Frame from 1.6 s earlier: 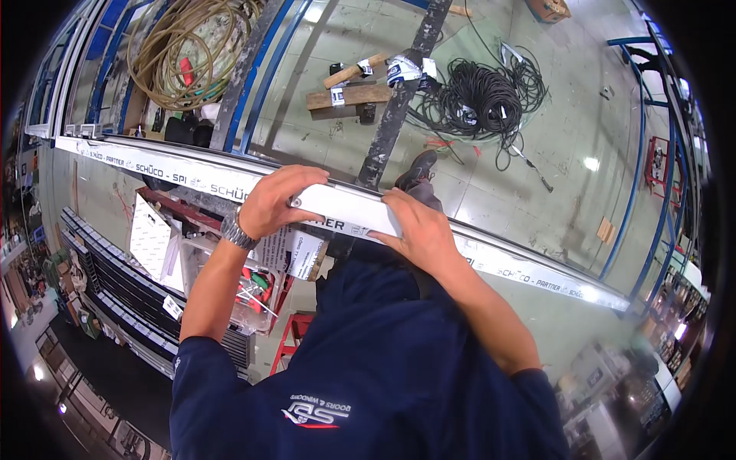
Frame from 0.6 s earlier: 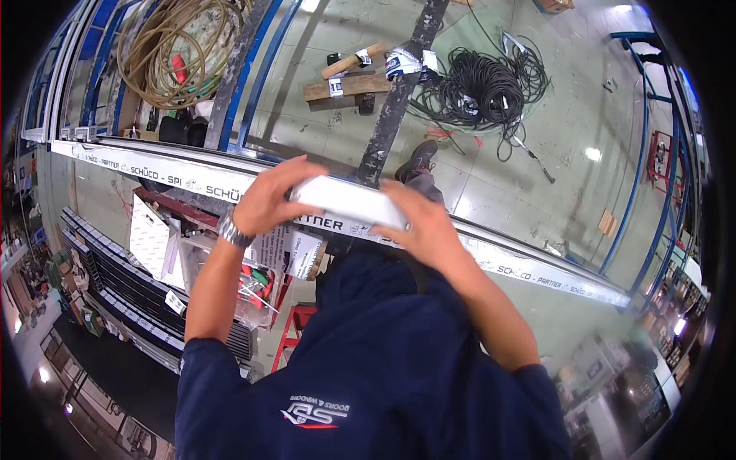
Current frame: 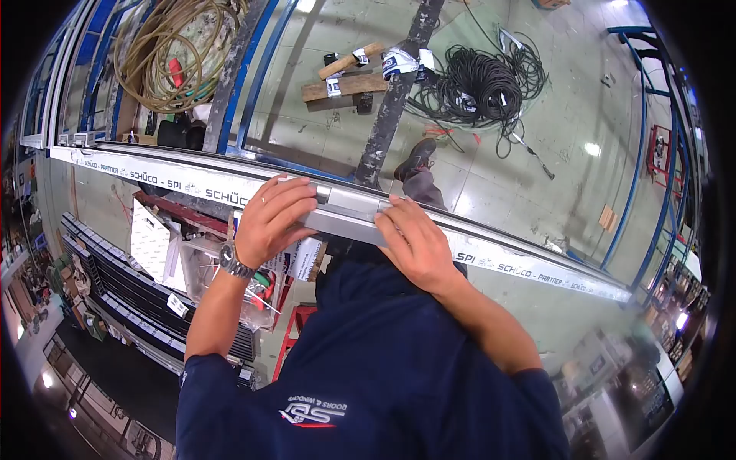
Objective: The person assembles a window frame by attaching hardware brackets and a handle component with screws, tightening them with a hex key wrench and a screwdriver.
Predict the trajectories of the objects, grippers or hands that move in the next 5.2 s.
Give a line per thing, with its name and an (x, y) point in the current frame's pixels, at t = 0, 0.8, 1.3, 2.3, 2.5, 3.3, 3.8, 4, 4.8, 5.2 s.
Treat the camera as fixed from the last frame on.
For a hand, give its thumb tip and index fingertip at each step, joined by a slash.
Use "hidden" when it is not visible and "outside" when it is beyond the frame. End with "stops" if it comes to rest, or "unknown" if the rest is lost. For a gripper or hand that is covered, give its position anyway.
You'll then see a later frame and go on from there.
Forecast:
silver metal hinged handle component: (346, 214) (347, 207) (356, 191) (357, 183) (358, 183) (357, 183) (341, 216) (348, 220) (342, 220) (340, 223)
left hand: (310, 231)/(314, 202) (316, 218)/(314, 180) (326, 190)/(323, 164) (328, 182)/(325, 160) (329, 184)/(324, 160) (330, 184)/(325, 159) (313, 233)/(302, 185) (303, 239)/(298, 203) (289, 232)/(290, 198) (295, 244)/(283, 198)
right hand: (383, 246)/(380, 215) (378, 238)/(388, 199) (380, 217)/(388, 182) (382, 205)/(387, 176) (382, 208)/(388, 178) (381, 206)/(384, 178) (385, 248)/(377, 229) (382, 256)/(396, 210) (390, 257)/(398, 223) (398, 249)/(406, 211)

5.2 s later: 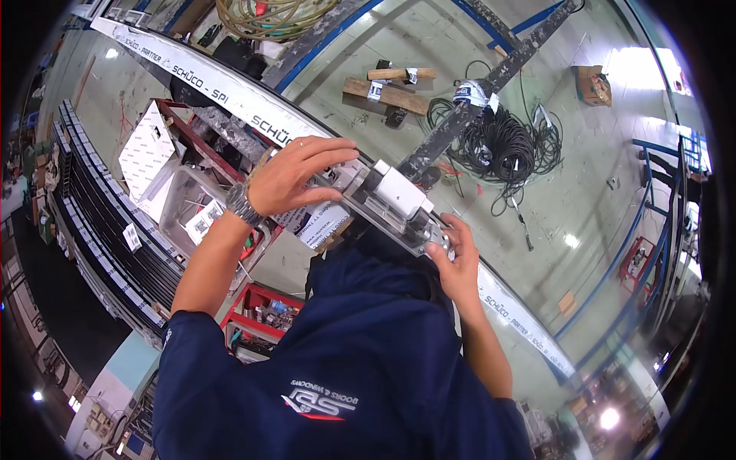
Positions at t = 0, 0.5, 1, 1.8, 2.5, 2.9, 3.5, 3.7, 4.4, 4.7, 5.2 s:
silver metal hinged handle component: (389, 201) (394, 199) (393, 189) (391, 198) (392, 196) (397, 181) (398, 201) (407, 177) (395, 199) stops
left hand: (337, 203)/(354, 153) (343, 193)/(373, 162) (368, 192)/(387, 158) (367, 197)/(387, 165) (368, 197)/(381, 163) (374, 179)/(388, 151) (366, 200)/(386, 168) (389, 172)/(389, 147) (353, 197)/(370, 183) (350, 207)/(358, 190) (231, 239)/(222, 243)
right hand: (427, 246)/(442, 216) (439, 228)/(443, 210) (404, 225)/(426, 195) (407, 231)/(424, 197) (403, 232)/(425, 200) (413, 214)/(430, 185) (408, 228)/(427, 201) (419, 207)/(433, 186) (407, 244)/(410, 221) (409, 250)/(408, 228) (423, 250)/(423, 226)

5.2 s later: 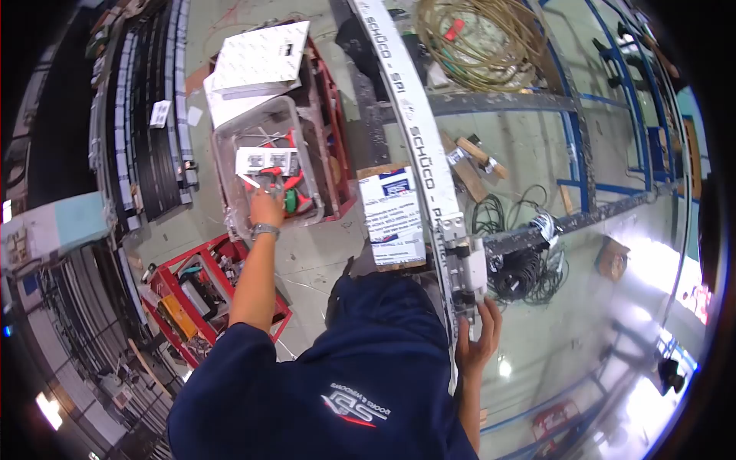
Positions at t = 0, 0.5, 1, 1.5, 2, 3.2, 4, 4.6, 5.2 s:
red T-handle hex key: (284, 183) (513, 155) (525, 193) (519, 194) (520, 194) (521, 200) (517, 192) stops
left hand: (278, 194)/(265, 190) (496, 190)/(496, 188) (489, 215)/(477, 211) (485, 220)/(474, 214) (477, 217)/(471, 212) (480, 216)/(472, 216) (458, 121)/(439, 85) (453, 120)/(431, 101) unknown
right hand: (463, 318)/(479, 303) (526, 243)/(531, 219) (522, 195)/(507, 190) (512, 198)/(503, 195) (510, 195)/(501, 198) (536, 198)/(539, 185) (525, 193)/(529, 178) stops

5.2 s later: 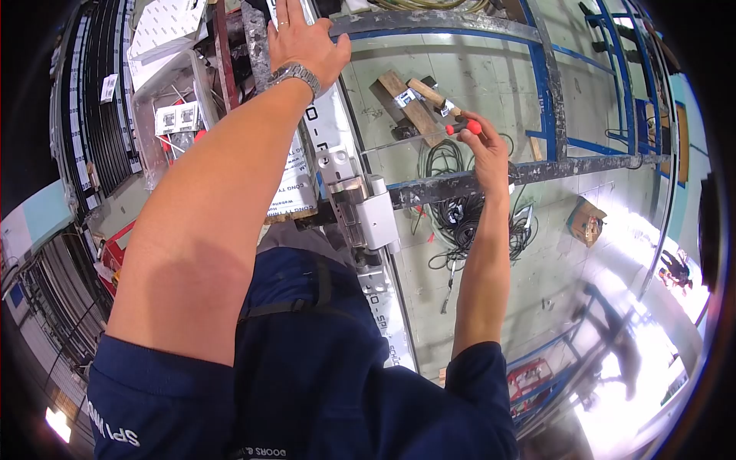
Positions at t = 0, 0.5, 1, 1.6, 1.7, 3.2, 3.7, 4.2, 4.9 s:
right hand: (460, 131)/(463, 113) (463, 124)/(462, 108) (466, 113)/(460, 107) (462, 112)/(461, 109) (461, 111)/(461, 109) (469, 110)/(468, 110) (479, 119)/(474, 115) (476, 122)/(474, 118) (475, 124)/(475, 138)

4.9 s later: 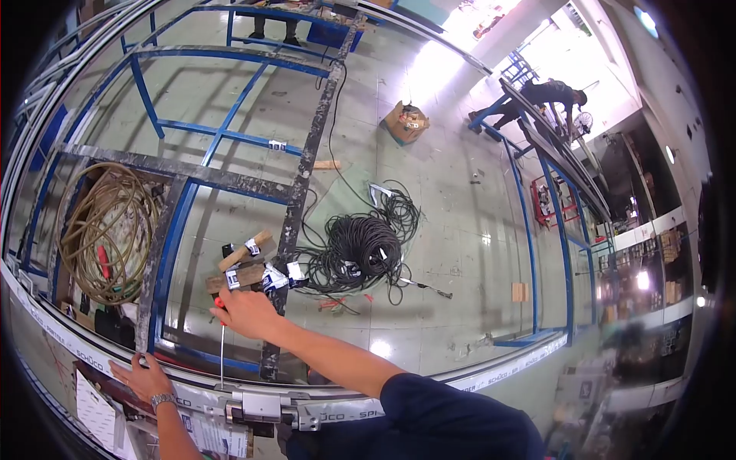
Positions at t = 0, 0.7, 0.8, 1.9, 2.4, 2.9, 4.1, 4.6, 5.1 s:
right hand: (214, 309)/(229, 304) (232, 309)/(224, 295) (233, 308)/(228, 298) (219, 310)/(215, 302) (220, 300)/(214, 296) (219, 299)/(216, 295) (228, 293)/(226, 290) (231, 303)/(227, 301) (217, 310)/(222, 296)

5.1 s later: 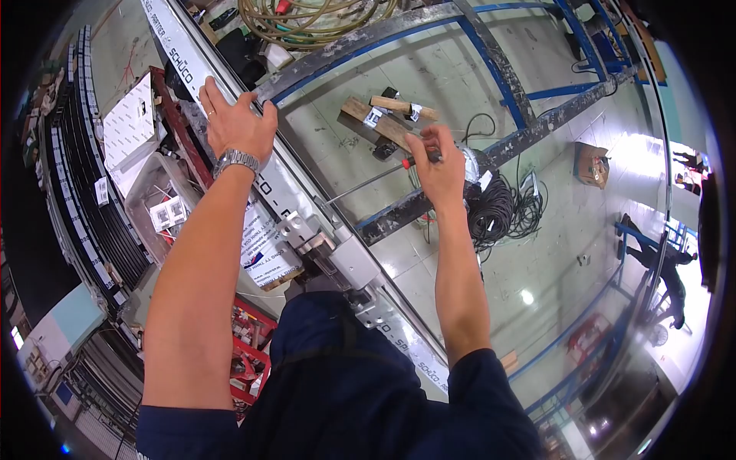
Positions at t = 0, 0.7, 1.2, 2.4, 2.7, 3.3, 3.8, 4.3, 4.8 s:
silver metal hinged handle component: (347, 262) (347, 262) (347, 262) (347, 269) (362, 257) (365, 253) (364, 252) (364, 251) (375, 233)
red T-handle hex key: (405, 163) (407, 147) (311, 271) hidden hidden hidden hidden hidden hidden
left hand: (267, 105)/(252, 96) (266, 103)/(252, 96) (203, 258)/(188, 221) (302, 248)/(326, 230) (340, 215)/(330, 204) (337, 259)/(354, 218) (337, 260)/(352, 226) (336, 262)/(350, 229) (361, 234)/(360, 205)
right hand: (407, 139)/(422, 133) (421, 118)/(434, 129) (323, 252)/(341, 247) (366, 320)/(387, 305) (403, 304)/(402, 288) (352, 294)/(392, 273) (354, 293)/(391, 272) (353, 290)/(388, 273) (372, 269)/(396, 255)

